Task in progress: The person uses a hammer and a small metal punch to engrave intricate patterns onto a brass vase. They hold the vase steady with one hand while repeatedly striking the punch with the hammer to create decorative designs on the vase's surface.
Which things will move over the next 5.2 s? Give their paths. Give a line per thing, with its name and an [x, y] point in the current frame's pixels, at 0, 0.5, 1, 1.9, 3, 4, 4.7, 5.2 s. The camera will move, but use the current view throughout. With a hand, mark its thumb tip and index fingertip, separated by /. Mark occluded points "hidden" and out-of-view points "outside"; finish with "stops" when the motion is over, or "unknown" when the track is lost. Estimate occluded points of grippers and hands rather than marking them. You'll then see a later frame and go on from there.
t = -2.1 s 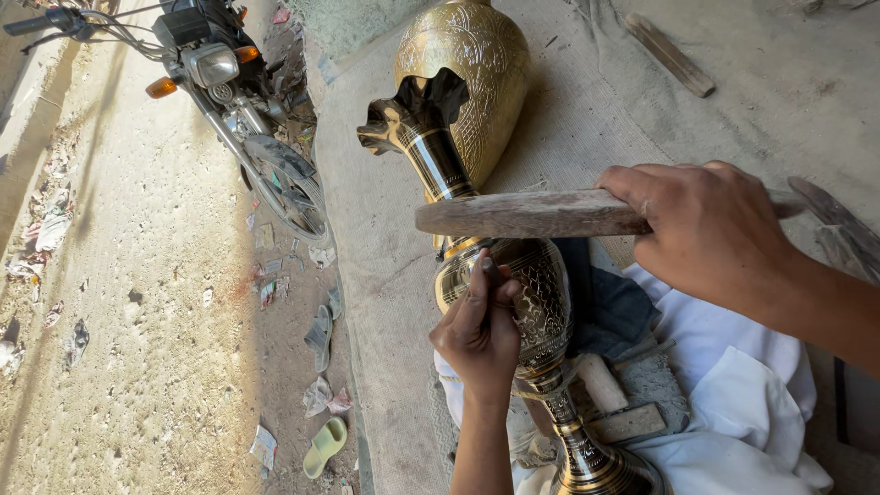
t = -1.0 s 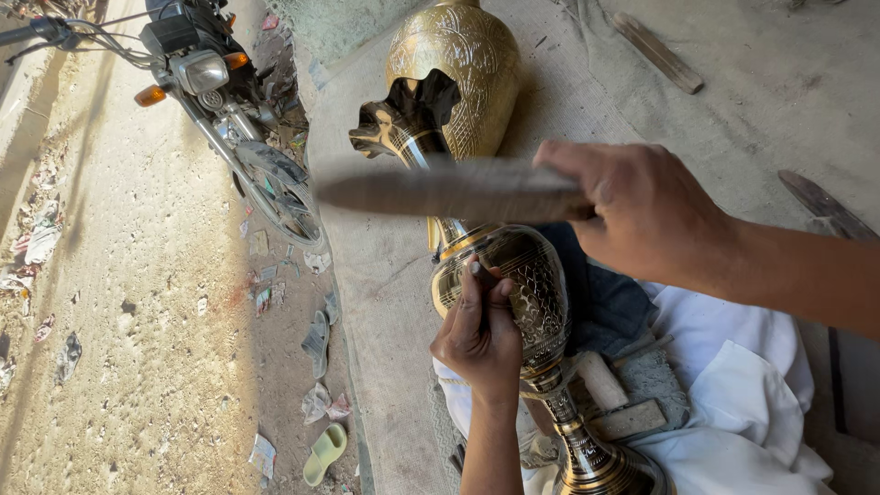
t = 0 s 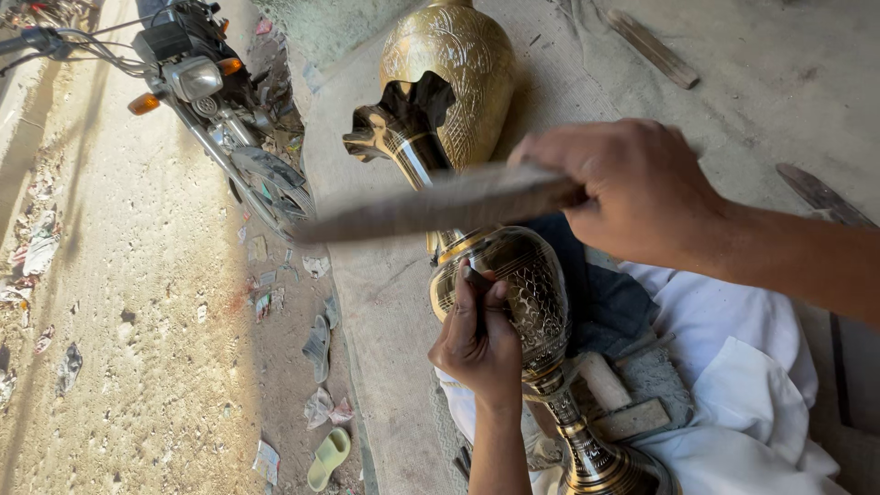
wooden stick mallet: [474, 201] [499, 205] [506, 217] [596, 215] [531, 201] [524, 218] [494, 158] [495, 192]
left hand: [487, 288]/[462, 260] [486, 286]/[463, 262] [483, 290]/[469, 269] [488, 295]/[482, 263] [481, 293]/[455, 266] [482, 290]/[453, 266] [479, 293]/[450, 262] [471, 296]/[441, 268]
right hand: [552, 196]/[528, 184] [580, 213]/[553, 196] [587, 222]/[576, 210] [635, 232]/[600, 195] [572, 185]/[540, 182] [558, 203]/[522, 208] [533, 213]/[520, 183] [555, 181]/[514, 162]

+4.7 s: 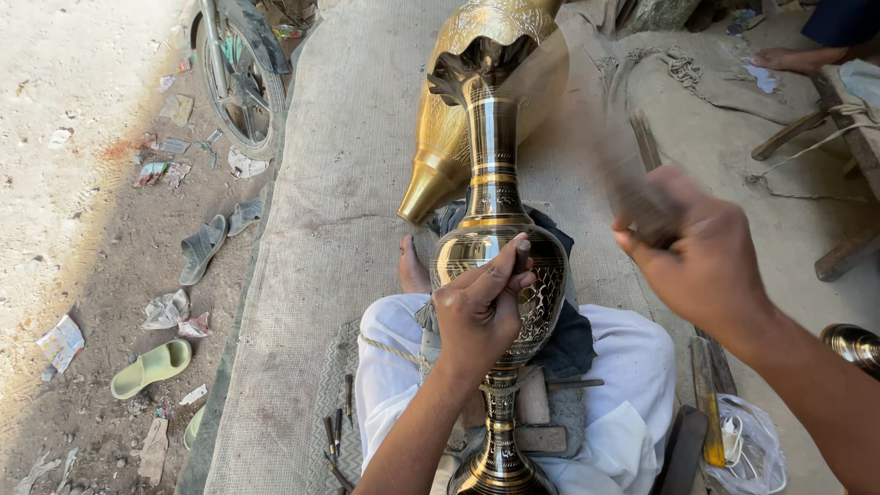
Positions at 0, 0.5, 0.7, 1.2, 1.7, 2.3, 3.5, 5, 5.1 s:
wooden stick mallet: [619, 165] [580, 195] [597, 209] [565, 203] [587, 215] [626, 251] [607, 201] [583, 158] [589, 185]
small metal punch: [524, 249] [513, 250] [513, 250] [515, 247] [514, 251] hidden [508, 241] [514, 240] [516, 239]
right hand: [619, 230]/[627, 199] [641, 215]/[617, 179] [638, 221]/[605, 199] [629, 227]/[602, 183] [632, 234]/[601, 204] [643, 250]/[635, 232] [628, 218]/[615, 193] [624, 214]/[625, 183] [621, 219]/[623, 184]

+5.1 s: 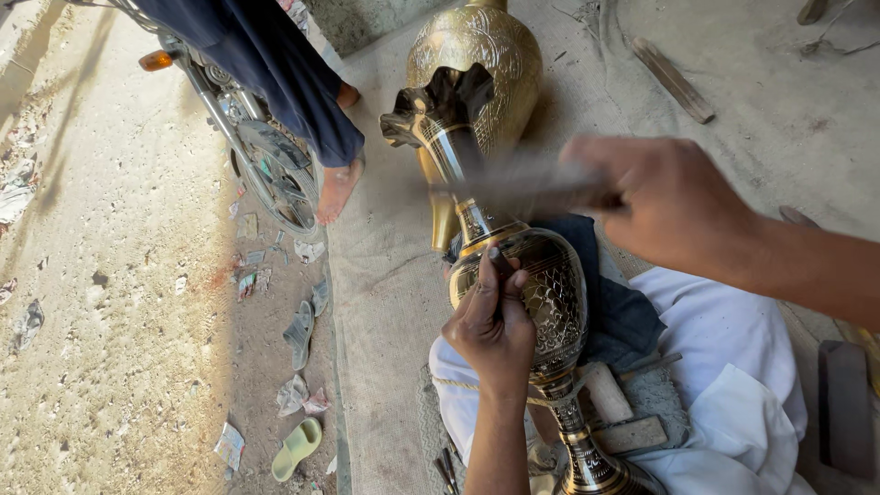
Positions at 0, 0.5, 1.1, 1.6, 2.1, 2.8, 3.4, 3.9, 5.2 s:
wooden stick mallet: [536, 183] [549, 103] [589, 208] [648, 211] [640, 162] [614, 191] [551, 163] [558, 122] [618, 252]
small metal punch: [498, 257] [499, 256] [498, 261] [504, 251] [511, 240] [506, 242] [501, 238] [500, 238] [543, 283]
left hand: [505, 277]/[492, 244] [506, 277]/[492, 243] [498, 281]/[495, 248] [509, 278]/[499, 248] [518, 258]/[512, 229] [516, 258]/[506, 230] [506, 262]/[496, 227] [511, 261]/[496, 230] [541, 306]/[540, 268]
right hand: [585, 202]/[567, 169] [584, 192]/[587, 172] [634, 218]/[594, 189] [666, 238]/[642, 191] [693, 185]/[650, 144] [642, 197]/[606, 166] [635, 181]/[593, 145] [599, 182]/[589, 157] [648, 315]/[662, 267]

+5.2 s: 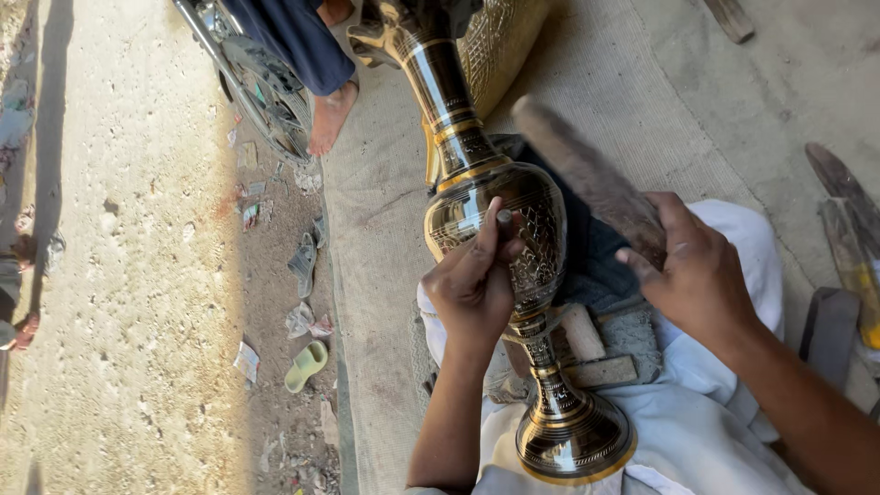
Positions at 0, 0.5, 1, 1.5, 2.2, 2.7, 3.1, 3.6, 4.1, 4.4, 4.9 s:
wooden stick mallet: [598, 186] [597, 172] [526, 121] [547, 162] [585, 192] [585, 189] [569, 196] [579, 197] [601, 179] [577, 177] [598, 149]
small metal punch: [505, 219] [494, 225] [492, 225] [490, 224] hidden hidden hidden hidden [477, 213] [476, 211] [473, 206]
left hand: [503, 242]/[499, 202] [492, 246]/[487, 208] [499, 239]/[487, 208] [489, 242]/[485, 206] [493, 235]/[493, 214] [485, 235]/[492, 215] [491, 238]/[485, 211] [492, 235]/[489, 213] [483, 232]/[480, 205] [484, 232]/[478, 206] [479, 230]/[473, 195]
right hand: [621, 254]/[643, 203] [651, 203]/[618, 146] [618, 193]/[613, 137] [621, 198]/[601, 142] [632, 199]/[605, 173] [622, 196]/[595, 156] [615, 216]/[593, 176] [622, 211]/[597, 172] [636, 202]/[614, 162] [609, 191]/[581, 159] [615, 179]/[606, 121]

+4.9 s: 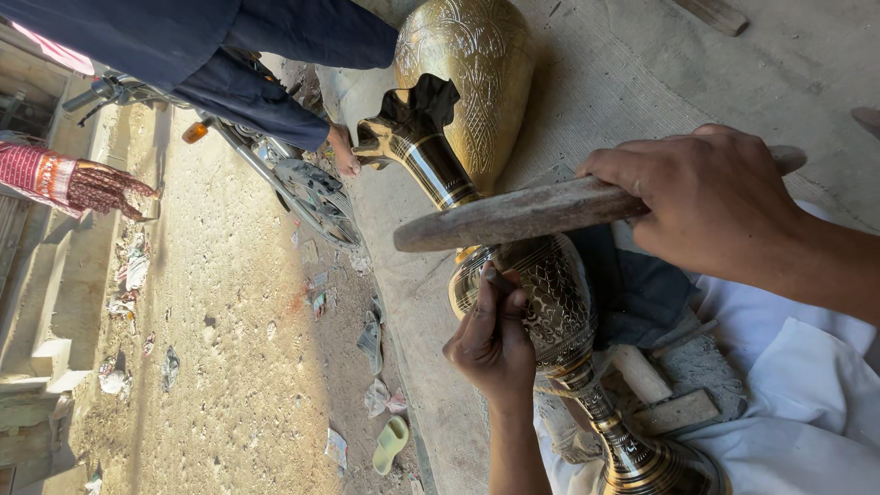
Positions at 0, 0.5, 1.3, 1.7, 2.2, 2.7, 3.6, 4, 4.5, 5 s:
wooden stick mallet: [594, 201] [593, 211] [565, 217] [575, 212] [556, 221] [509, 218] [542, 236] [618, 192] [621, 245] [630, 214]
small metal punch: [494, 276] [494, 273] hidden hidden [480, 285] [481, 282] hidden hidden [533, 243] [528, 246]
left hand: [505, 297]/[489, 267] [505, 292]/[493, 266] [497, 293]/[476, 275] [497, 293]/[478, 274] [498, 294]/[476, 276] [492, 296]/[471, 274] [496, 293]/[482, 275] [497, 267]/[468, 232] [522, 269]/[535, 240] [511, 273]/[527, 246]
right hand: [620, 224]/[593, 175] [628, 215]/[576, 179] [597, 213]/[547, 200] [599, 209]/[556, 191] [588, 222]/[544, 198] [588, 226]/[549, 190] [582, 236]/[536, 207] [646, 257]/[662, 208] [675, 289]/[652, 226] [665, 270]/[667, 239]

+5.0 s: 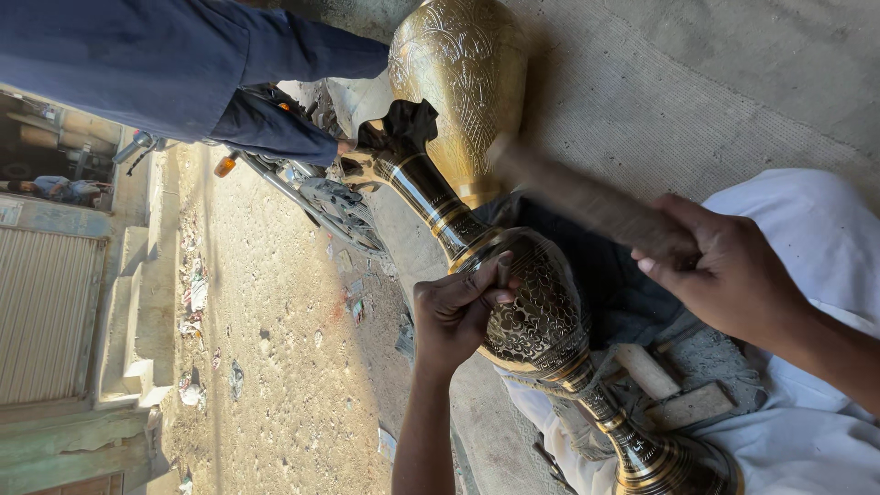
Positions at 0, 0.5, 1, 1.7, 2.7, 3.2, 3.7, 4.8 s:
wooden stick mallet: [612, 213] [614, 225] [632, 267] [632, 248] [639, 236] [646, 229] [659, 203] [672, 226]
small metal punch: [505, 260] [506, 263] [506, 264] [507, 267] [519, 255] [526, 262] [527, 256] [532, 262]
left hand: [493, 287]/[502, 261] [499, 288]/[501, 261] [500, 289]/[503, 267] [497, 291]/[501, 268] [509, 281]/[516, 251] [511, 284]/[521, 255] [514, 279]/[525, 250] [523, 288]/[530, 258]
right hand: [652, 267]/[653, 234] [665, 270]/[665, 217] [690, 295]/[660, 235] [683, 289]/[678, 248] [707, 280]/[691, 231] [698, 284]/[697, 251] [678, 276]/[680, 252] [674, 280]/[684, 255]

